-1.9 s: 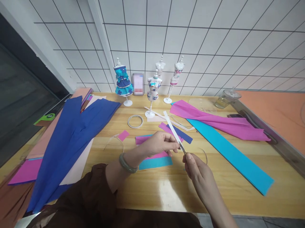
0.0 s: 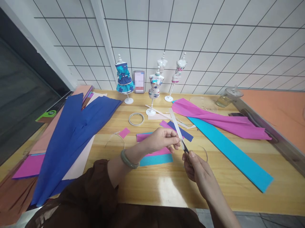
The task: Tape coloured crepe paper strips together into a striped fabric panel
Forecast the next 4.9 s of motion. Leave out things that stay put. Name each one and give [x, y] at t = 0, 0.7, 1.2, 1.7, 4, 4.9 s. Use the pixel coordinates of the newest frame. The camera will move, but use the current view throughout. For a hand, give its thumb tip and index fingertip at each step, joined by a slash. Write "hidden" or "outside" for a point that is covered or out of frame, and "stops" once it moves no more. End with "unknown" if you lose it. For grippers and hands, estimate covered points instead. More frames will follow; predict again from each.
black thread snips: [186, 149] [193, 157] [188, 158] [188, 158] hidden [190, 160]
white tape strip: [176, 125] [175, 127] [175, 127] [176, 126] [179, 132] [183, 136]
left hand: [184, 141]/[180, 144] [180, 137]/[177, 141] [181, 138]/[178, 142] [182, 137]/[179, 140] [185, 144]/[182, 147] [188, 147]/[185, 151]

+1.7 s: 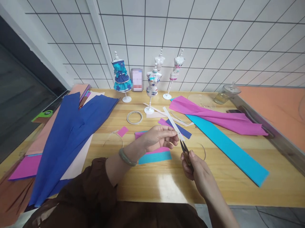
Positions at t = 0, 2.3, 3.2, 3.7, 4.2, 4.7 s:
white tape strip: [173, 124] [176, 129] [181, 133] stops
left hand: [179, 135]/[177, 138] [183, 141]/[180, 144] [185, 144]/[183, 148] stops

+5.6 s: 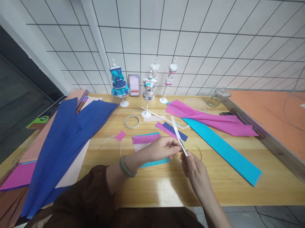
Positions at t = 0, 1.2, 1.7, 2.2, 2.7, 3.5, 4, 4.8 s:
black thread snips: [183, 150] [181, 153] [182, 154] [184, 157] [200, 153] [193, 145] [181, 152] [183, 161]
white tape strip: [178, 135] [175, 137] [175, 137] [174, 137] [172, 136] [171, 134] [170, 132] [176, 138]
left hand: [184, 149]/[183, 152] [180, 142]/[175, 143] [179, 142]/[175, 142] [178, 141]/[174, 143] [174, 137]/[172, 140] [174, 136]/[171, 138] [173, 132]/[169, 134] [180, 144]/[176, 144]
right hand: [188, 152]/[183, 162] [185, 153]/[179, 164] [186, 152]/[179, 162] [187, 152]/[177, 160] [188, 155]/[189, 158] [180, 147]/[183, 149] [184, 145]/[175, 156] [185, 149]/[174, 158]

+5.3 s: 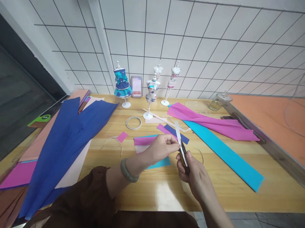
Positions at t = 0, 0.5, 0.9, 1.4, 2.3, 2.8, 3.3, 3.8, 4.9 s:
black thread snips: [184, 160] [184, 155] [183, 154] [183, 154] [186, 154] [190, 152] [182, 155] [184, 156] [200, 162]
white tape strip: [180, 141] [180, 140] [180, 141] [180, 142] [184, 144] [187, 142] [179, 146] [180, 146] [174, 136]
left hand: [182, 147]/[180, 148] [182, 147]/[180, 148] [181, 148]/[179, 148] [181, 147]/[179, 148] [187, 147]/[185, 151] [184, 150]/[185, 152] [180, 142]/[177, 144] [180, 142]/[177, 143] [172, 132]/[171, 133]
right hand: [187, 151]/[178, 161] [185, 151]/[177, 161] [186, 151]/[178, 161] [185, 151]/[180, 162] [188, 152]/[183, 163] [192, 152]/[190, 165] [185, 154]/[181, 167] [187, 155]/[179, 166] [197, 165]/[194, 175]

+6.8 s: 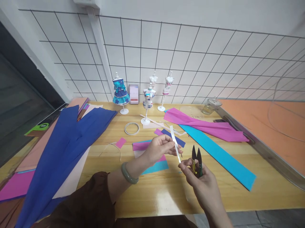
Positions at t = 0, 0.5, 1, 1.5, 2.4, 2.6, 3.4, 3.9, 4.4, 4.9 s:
black thread snips: [197, 162] [198, 161] [189, 168] [186, 166] [184, 162] [184, 161] [184, 160] stops
white tape strip: [176, 145] [177, 146] [176, 146] [179, 149] [179, 149] [178, 149] [179, 149] [178, 149] [178, 149] [180, 155]
left hand: [177, 142]/[175, 144] [178, 142]/[175, 145] [176, 142]/[175, 144] [181, 147]/[179, 148] [181, 147]/[178, 150] [182, 148]/[179, 149] [182, 148]/[179, 150] [181, 148]/[179, 150] [182, 149]/[180, 151] [180, 148]/[177, 149]
right hand: [181, 164]/[186, 166] [191, 162]/[185, 170] [192, 160]/[182, 170] [188, 158]/[178, 168] [188, 154]/[178, 165] [188, 155]/[178, 166] [186, 155]/[180, 166] [185, 155]/[180, 166] stops

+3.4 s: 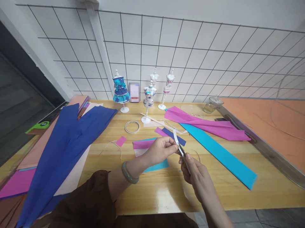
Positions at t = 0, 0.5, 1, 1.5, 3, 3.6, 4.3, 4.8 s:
black thread snips: [184, 158] [184, 158] [183, 155] [183, 157] [198, 160] [205, 160] [201, 154] [208, 151]
white tape strip: [179, 148] [179, 147] [179, 148] [180, 154] [179, 155] [181, 163] [182, 172] [185, 166]
left hand: [183, 147]/[179, 148] [182, 147]/[180, 149] [183, 148]/[180, 150] [181, 146]/[178, 148] [179, 150]/[177, 150] [182, 155]/[178, 155] [186, 167]/[182, 165] [189, 163]/[188, 164]
right hand: [187, 153]/[181, 165] [186, 153]/[181, 165] [185, 155]/[181, 166] [184, 154]/[179, 165] [185, 163]/[188, 163] [196, 167]/[196, 166] [188, 156]/[190, 156] [194, 153]/[198, 154]

